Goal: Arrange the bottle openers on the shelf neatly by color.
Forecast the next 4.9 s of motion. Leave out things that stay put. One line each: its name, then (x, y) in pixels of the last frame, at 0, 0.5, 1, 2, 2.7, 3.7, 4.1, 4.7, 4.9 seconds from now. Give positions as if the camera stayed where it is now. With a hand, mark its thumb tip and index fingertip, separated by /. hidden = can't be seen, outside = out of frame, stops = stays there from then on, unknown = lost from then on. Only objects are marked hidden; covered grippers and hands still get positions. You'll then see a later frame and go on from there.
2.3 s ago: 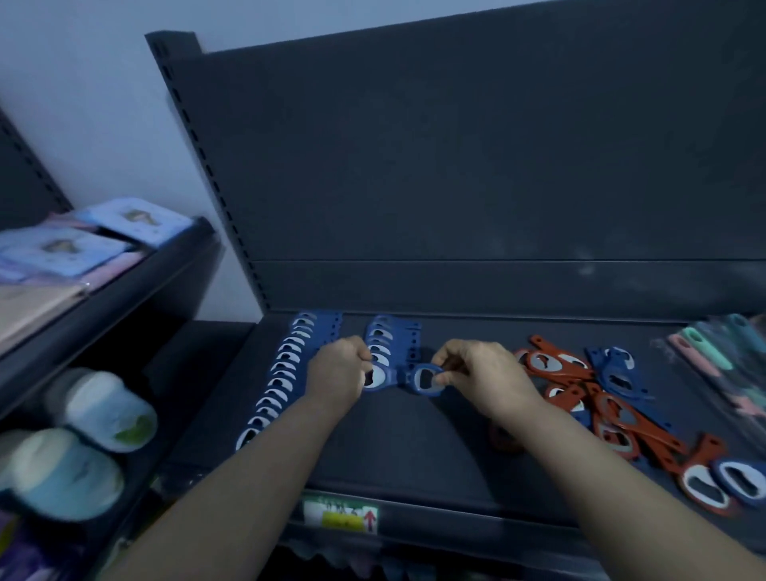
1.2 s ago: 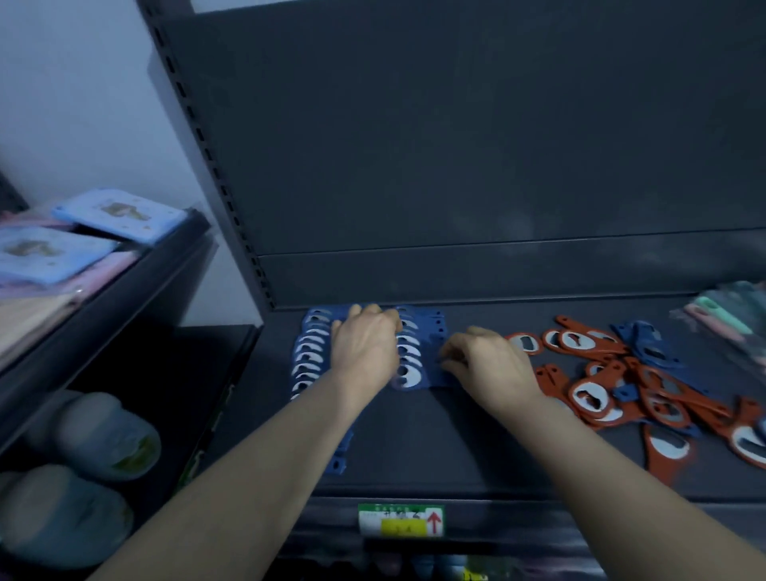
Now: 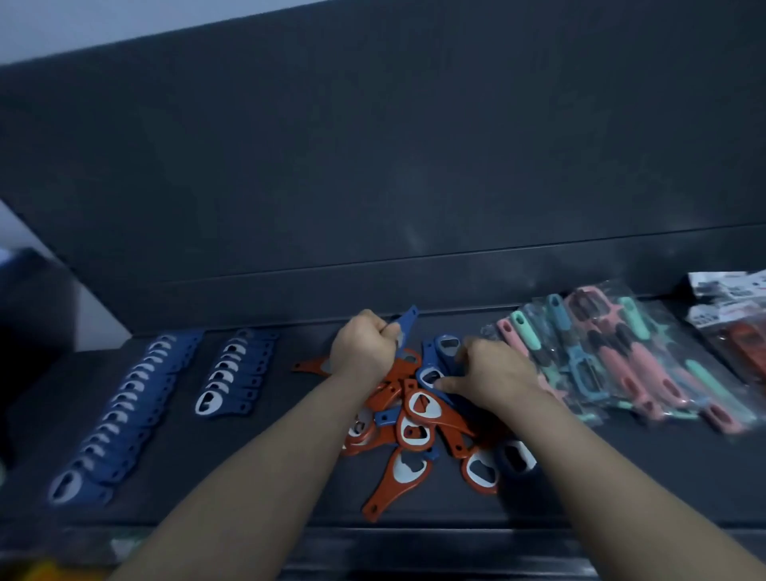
blue bottle opener: (403, 326) (383, 340) (227, 428) (213, 414) stops
blue bottle opener: (449, 352) (448, 355) (277, 385) (202, 428) hidden (209, 426) stops
blue bottle opener: hidden hidden hidden hidden hidden (429, 355) (460, 353) (351, 350) (271, 393)
blue bottle opener: hidden hidden (447, 354) (447, 354) (447, 354) (463, 332) (492, 321) (392, 329) (309, 354)
left hand: (393, 320)/(385, 336) (374, 333)/(367, 344) (215, 419)/(209, 421) (138, 390)/(146, 373) (254, 365)/(264, 355) (445, 374)/(415, 352) (468, 369)/(437, 343) (343, 345)/(338, 344) (255, 392)/(250, 388)
right hand: (433, 380)/(462, 362) (442, 381)/(461, 360) (268, 395)/(268, 374) (188, 430)/(196, 406) (309, 392)/(308, 380) (474, 351)/(477, 337) (503, 332)/(504, 317) (402, 336)/(404, 321) (318, 362)/(320, 344)

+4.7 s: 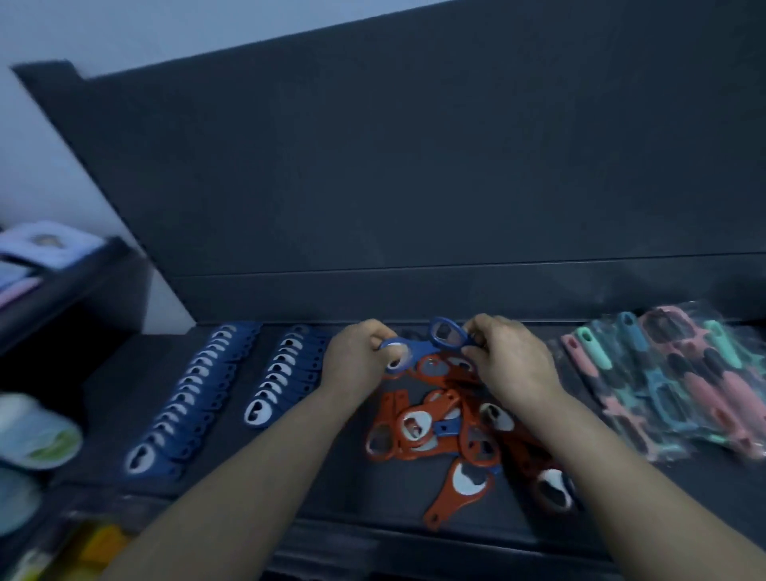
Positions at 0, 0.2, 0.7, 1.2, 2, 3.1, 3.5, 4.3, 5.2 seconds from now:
blue bottle opener: (408, 353) (328, 389) (263, 438) (265, 421) stops
blue bottle opener: (452, 335) (369, 354) (292, 398) (263, 440) (259, 433) stops
blue bottle opener: hidden hidden hidden hidden hidden (486, 422) (481, 423) (427, 387) (419, 394)
left hand: (401, 348)/(396, 346) (314, 386)/(310, 382) (245, 435)/(244, 413) (234, 404)/(238, 384) (230, 395)/(240, 378) (452, 400)/(493, 372) (493, 422)/(470, 388) (423, 384)/(415, 376) (416, 389)/(411, 377)
right hand: (463, 343)/(466, 328) (378, 363)/(381, 345) (296, 414)/(304, 391) (268, 444)/(269, 425) (280, 433)/(289, 420) (552, 458)/(527, 441) (530, 449)/(503, 426) (517, 424)/(491, 379) (511, 421)/(486, 398)

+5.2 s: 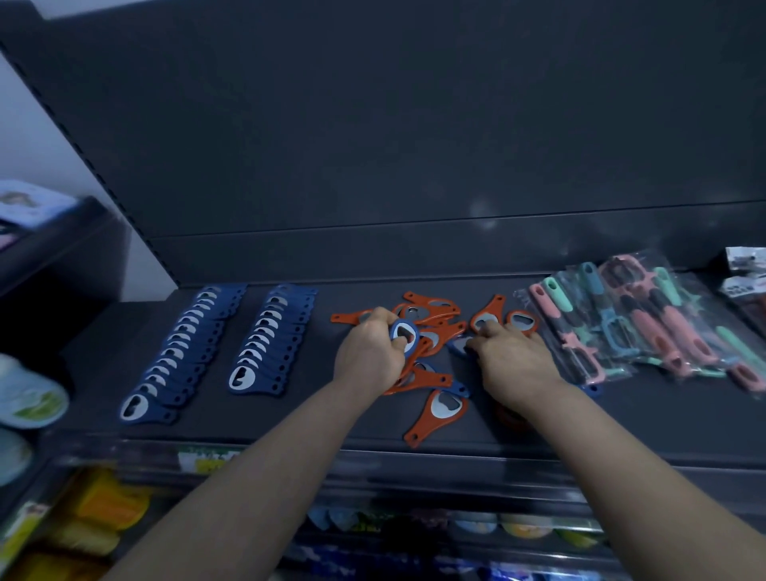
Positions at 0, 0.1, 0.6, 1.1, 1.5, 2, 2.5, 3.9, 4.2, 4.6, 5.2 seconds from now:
blue bottle opener: (403, 337) (401, 337) (394, 330) (282, 382) (232, 398) (237, 386) (248, 388) stops
blue bottle opener: (463, 347) (461, 347) (454, 341) (338, 352) (267, 367) (255, 396) (244, 397) stops
blue bottle opener: hidden hidden hidden (467, 345) (467, 345) (467, 345) (467, 345) (474, 346) (476, 344) (496, 337) (315, 352)
blue bottle opener: (590, 391) (590, 391) (590, 391) (590, 391) (590, 391) (590, 391) hidden (557, 402) (554, 400) (539, 375) (370, 364)
left hand: (401, 332)/(396, 322) (398, 332)/(393, 322) (389, 326)/(391, 302) (280, 364)/(269, 355) (222, 386)/(197, 380) (238, 373)/(223, 358) (196, 358)/(193, 342) (470, 339)/(467, 331) (479, 351)/(473, 321) (507, 348)/(500, 331) (305, 345)/(289, 339)
right hand: (486, 356)/(464, 340) (468, 352)/(458, 339) (470, 354)/(467, 342) (355, 345)/(349, 335) (277, 369)/(278, 357) (265, 395)/(262, 377) (244, 393)/(244, 371) (578, 388)/(546, 356) (591, 395)/(555, 365) (561, 382)/(561, 362) (374, 372)/(373, 349)

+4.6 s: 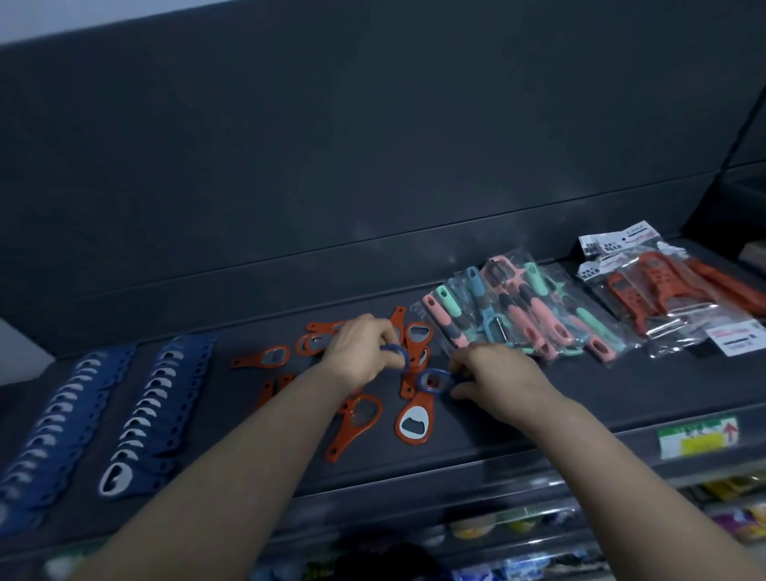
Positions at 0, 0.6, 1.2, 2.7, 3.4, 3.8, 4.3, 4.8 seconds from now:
blue bottle opener: (395, 353) (203, 408) (126, 490) hidden (130, 475) (130, 475) (130, 475) hidden
blue bottle opener: (438, 382) (266, 408) (145, 449) (120, 489) stops
orange bottle opener: (263, 358) (263, 358) (263, 358) (263, 358) (302, 351) (356, 342) (344, 332) (282, 342)
orange bottle opener: hidden hidden hidden hidden (340, 324) (378, 316) stops
left hand: (403, 362)/(395, 348) (189, 404)/(166, 401) (115, 488)/(91, 480) (149, 411)/(162, 394) (328, 379)/(297, 343) (366, 346)/(338, 318) (344, 332)/(332, 329) (273, 322)/(262, 326)
right hand: (450, 387)/(450, 367) (265, 417)/(263, 393) (140, 464)/(141, 428) (236, 438)/(219, 428) (335, 357)/(347, 320) (395, 335)/(389, 315) (396, 326)/(380, 308) (339, 382)/(324, 375)

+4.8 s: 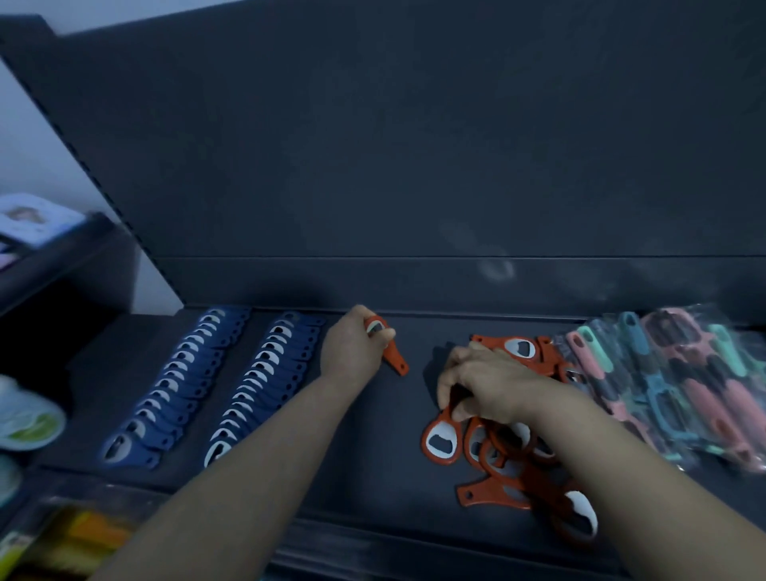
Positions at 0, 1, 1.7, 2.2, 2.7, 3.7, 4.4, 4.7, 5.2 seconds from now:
orange bottle opener: (387, 344) (381, 332) (379, 326) stops
orange bottle opener: (444, 434) (391, 359) (367, 341) (374, 336) stops
orange bottle opener: (509, 346) (509, 346) (509, 346) (509, 346) (507, 344) (393, 348) (370, 349) (376, 344) (376, 344)
orange bottle opener: (509, 371) (509, 371) (509, 371) (502, 369) (521, 360) (444, 338) (394, 355) (366, 364) (367, 355)
left hand: (388, 326)/(377, 327) (373, 319)/(358, 311) (321, 330)/(332, 319) (438, 347)/(442, 339) (483, 333)/(484, 325) (391, 343)/(386, 327) (367, 339)/(337, 325) (307, 330)/(313, 319) (322, 334)/(327, 321)
right hand: (450, 413)/(433, 398) (401, 355)/(397, 344) (387, 332)/(376, 319) (513, 359)/(499, 340) (541, 359)/(539, 345) (459, 341)/(462, 334) (409, 358)/(410, 346) (376, 359)/(374, 350) (388, 344)/(382, 334)

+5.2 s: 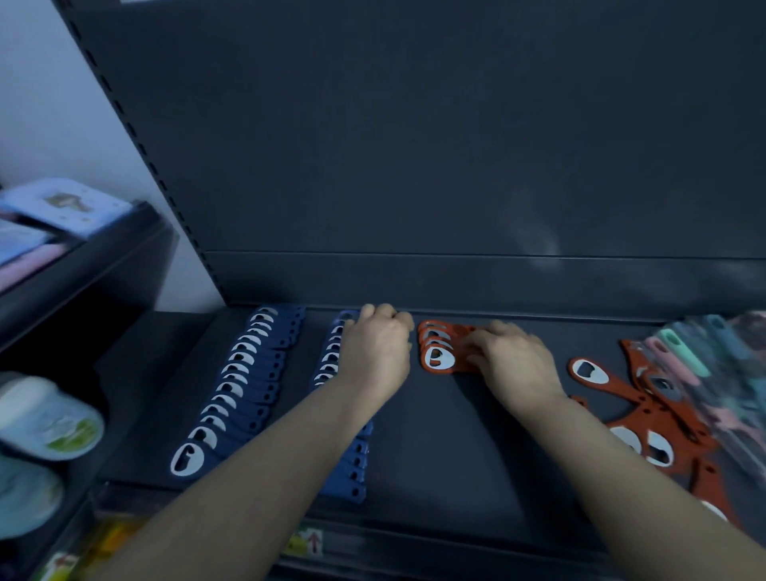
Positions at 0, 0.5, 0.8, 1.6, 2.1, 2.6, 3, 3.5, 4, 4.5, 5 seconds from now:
orange bottle opener: (579, 442) (579, 442) (579, 442) (553, 400) (458, 378) (449, 366) stops
orange bottle opener: (600, 377) (599, 375) (589, 371) (585, 359) (530, 369) (466, 399) (442, 384) (485, 390) stops
orange bottle opener: hidden hidden hidden hidden hidden (627, 440) (627, 440) (631, 436) (635, 432) (581, 403) (476, 409)
orange bottle opener: hidden hidden hidden hidden hidden (664, 447) (664, 447) (666, 447) (668, 447) (631, 436) (578, 403)
left hand: (405, 336)/(407, 322) (552, 375)/(546, 363) (586, 439)/(544, 425) (574, 426)/(525, 396) (447, 393)/(457, 361) (407, 353)/(413, 326) (368, 355)/(377, 332) (474, 376)/(476, 360) (654, 453)/(601, 427) (575, 398)/(559, 389) (457, 401)/(461, 391)
right hand: (473, 347)/(463, 336) (601, 379)/(610, 370) (596, 379)/(615, 357) (597, 363)/(609, 353) (540, 374)/(552, 366) (483, 392)/(483, 383) (456, 368)/(461, 357) (553, 386)/(549, 379) (715, 439)/(689, 428) (653, 432)/(616, 394) (593, 414)/(593, 394)

